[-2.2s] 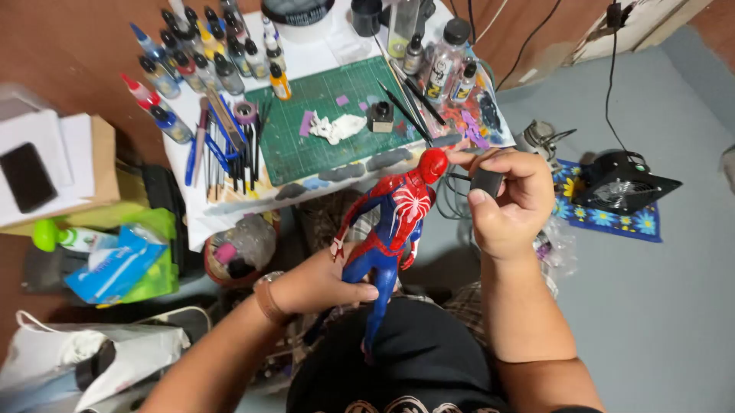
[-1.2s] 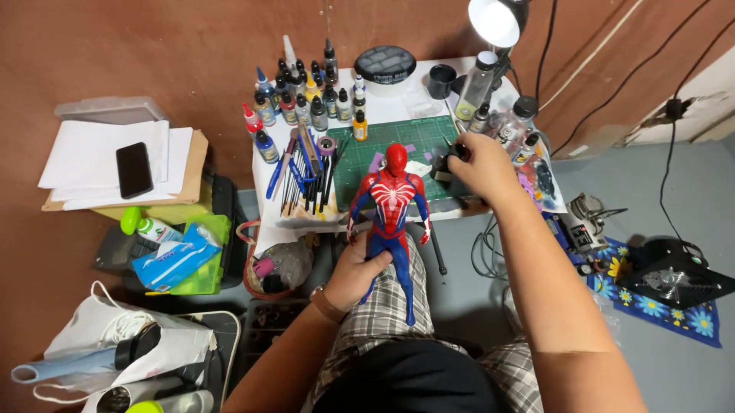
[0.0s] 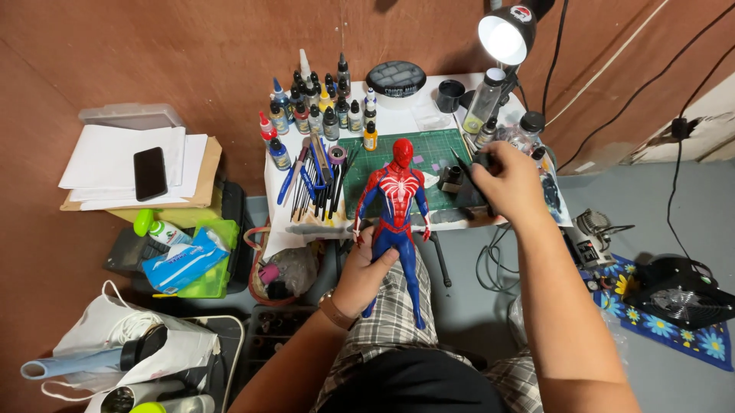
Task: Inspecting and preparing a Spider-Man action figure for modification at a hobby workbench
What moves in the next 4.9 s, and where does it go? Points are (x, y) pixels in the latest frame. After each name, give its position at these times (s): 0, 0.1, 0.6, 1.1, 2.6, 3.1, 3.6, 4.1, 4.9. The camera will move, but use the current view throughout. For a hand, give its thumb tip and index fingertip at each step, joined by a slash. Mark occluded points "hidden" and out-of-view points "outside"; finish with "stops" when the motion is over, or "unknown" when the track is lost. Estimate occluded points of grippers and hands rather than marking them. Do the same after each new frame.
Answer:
red and blue Spider-Man figure: (395, 221) (398, 225) (444, 273) (443, 290) (444, 307) (443, 304) (443, 305) (449, 314) (457, 308)
black bottle cap with brush applicator: (482, 159) (500, 162) (590, 251) (558, 263) (586, 292) (561, 286) (546, 286) (544, 296) (533, 275)
left hand: (402, 248)/(390, 225) (395, 251)/(397, 238) (431, 294)/(449, 281) (426, 311)/(463, 314) (453, 343)/(466, 332) (443, 322)/(468, 337) (437, 325)/(463, 344) (452, 323)/(446, 348) (460, 321)/(450, 348)
right hand: (474, 170)/(481, 153) (499, 166)/(504, 149) (576, 257)/(600, 238) (544, 270)/(568, 252) (570, 299)/(602, 285) (546, 292)/(573, 274) (533, 288)/(556, 273) (528, 297)/(560, 285) (515, 282)/(547, 264)

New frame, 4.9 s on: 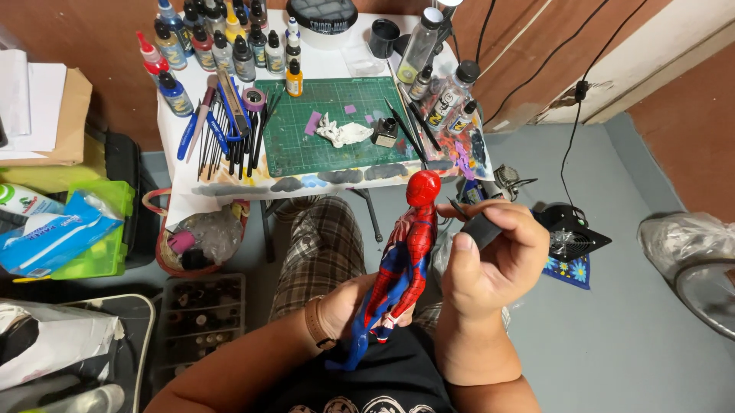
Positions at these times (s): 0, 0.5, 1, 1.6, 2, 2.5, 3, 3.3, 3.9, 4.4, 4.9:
black bottle cap with brush applicator: (480, 231) (466, 213) (468, 223) (471, 228) (471, 229) (469, 230) (468, 228) (467, 228) (469, 229) (482, 250) (486, 270)
left hand: (399, 279)/(390, 307) (392, 280)/(400, 296) (395, 281)/(387, 305) (398, 273)/(399, 301) (399, 277)/(398, 306) stops
right hand: (463, 238)/(493, 218) (454, 219)/(478, 202) (451, 228)/(479, 210) (453, 232)/(483, 216) (452, 233)/(484, 215) (451, 232)/(482, 218) (451, 232)/(482, 218) (450, 231)/(481, 217) (451, 232)/(483, 217) (463, 254)/(495, 237) (465, 273)/(501, 256)

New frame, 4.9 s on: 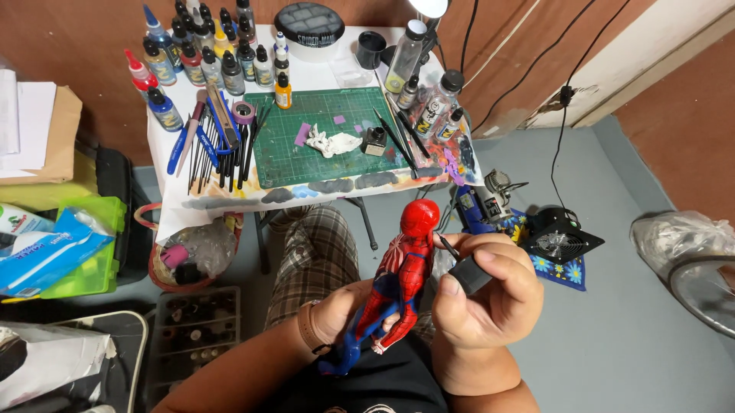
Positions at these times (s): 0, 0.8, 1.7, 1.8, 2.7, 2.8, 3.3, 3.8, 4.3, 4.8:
red and blue Spider-Man figure: (389, 287) (388, 287) (387, 271) (387, 272) (390, 268) (389, 268) (394, 271) stops
black bottle cap with brush applicator: (470, 274) (463, 269) (459, 233) (459, 232) (468, 214) (468, 215) (466, 222) stops
left hand: (382, 284)/(391, 315) (385, 289)/(390, 317) (381, 292)/(409, 313) (382, 291)/(409, 314) (381, 296)/(408, 319) (380, 300)/(407, 320) (395, 303)/(416, 319) (400, 303)/(416, 320) (406, 304)/(412, 324) (403, 304)/(411, 324)
right hand: (449, 278)/(483, 261) (444, 272)/(478, 255) (441, 237)/(475, 221) (440, 236)/(475, 220) (456, 219)/(479, 204) (454, 220)/(480, 205) (450, 227)/(479, 209) stops

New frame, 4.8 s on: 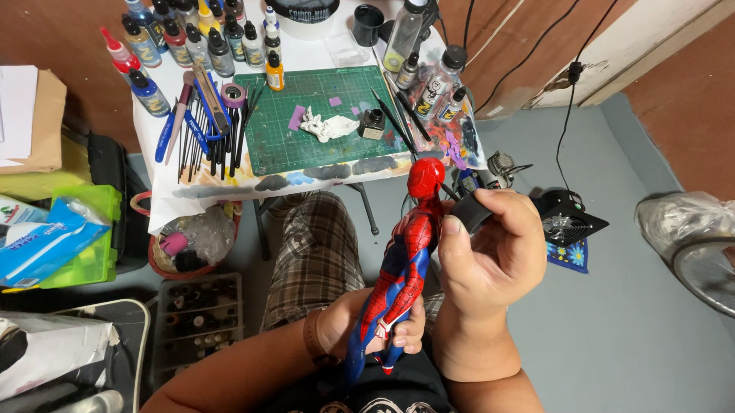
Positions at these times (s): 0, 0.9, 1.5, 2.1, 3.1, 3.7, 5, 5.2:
black bottle cap with brush applicator: (470, 211) (469, 212) (472, 217) (472, 219) (478, 226) stops
right hand: (453, 218)/(484, 199) (453, 219)/(485, 200) (454, 221)/(484, 203) (454, 223)/(484, 205) (461, 229)/(490, 212) stops

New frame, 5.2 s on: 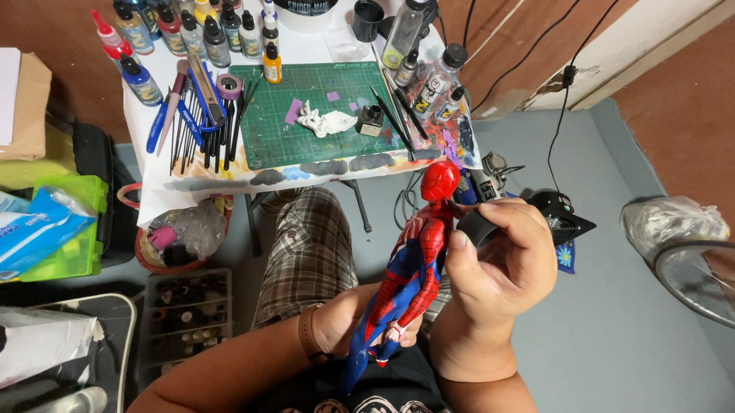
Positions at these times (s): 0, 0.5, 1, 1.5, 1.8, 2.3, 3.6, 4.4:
black bottle cap with brush applicator: (475, 226) (478, 226) (483, 225) (489, 228) (491, 241) (490, 236) (488, 235) (485, 232)
left hand: (405, 288)/(405, 317) (406, 287)/(402, 316) (407, 291)/(401, 318) (408, 292)/(407, 319) (404, 281)/(408, 305) (397, 271)/(403, 303) stops
right hand: (458, 230)/(488, 215) (460, 229)/(490, 215) (464, 229)/(496, 214) (469, 230)/(503, 214) (473, 243)/(504, 225) (472, 239)/(501, 223) (469, 237)/(497, 222) (464, 234)/(493, 218)

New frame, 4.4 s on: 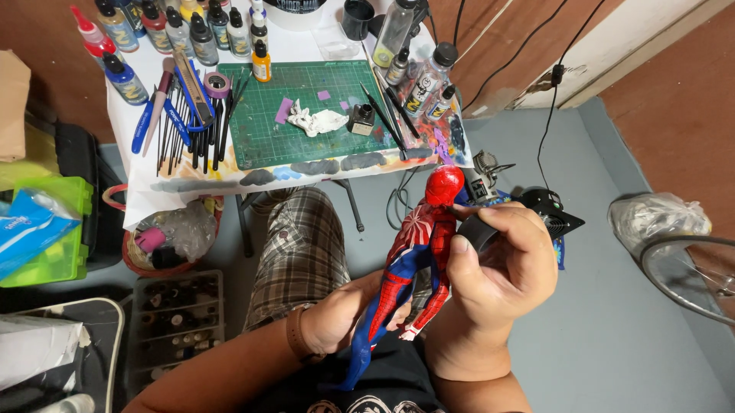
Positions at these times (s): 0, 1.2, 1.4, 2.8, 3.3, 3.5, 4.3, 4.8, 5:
black bottle cap with brush applicator: (477, 232) (481, 235) (481, 233) (491, 239) (490, 233) (493, 230) (496, 223) stops
left hand: (387, 277)/(399, 303) (386, 274)/(400, 306) (388, 275)/(400, 306) (389, 273)/(400, 303) (387, 273)/(405, 296) (383, 274)/(404, 290) (382, 272)/(404, 283) (388, 271)/(398, 303) (391, 273)/(394, 305)
right hand: (456, 234)/(484, 217) (462, 233)/(489, 221) (462, 233)/(486, 220) (474, 243)/(503, 226) (472, 236)/(504, 220) (476, 234)/(507, 218) (479, 228)/(514, 214) stops

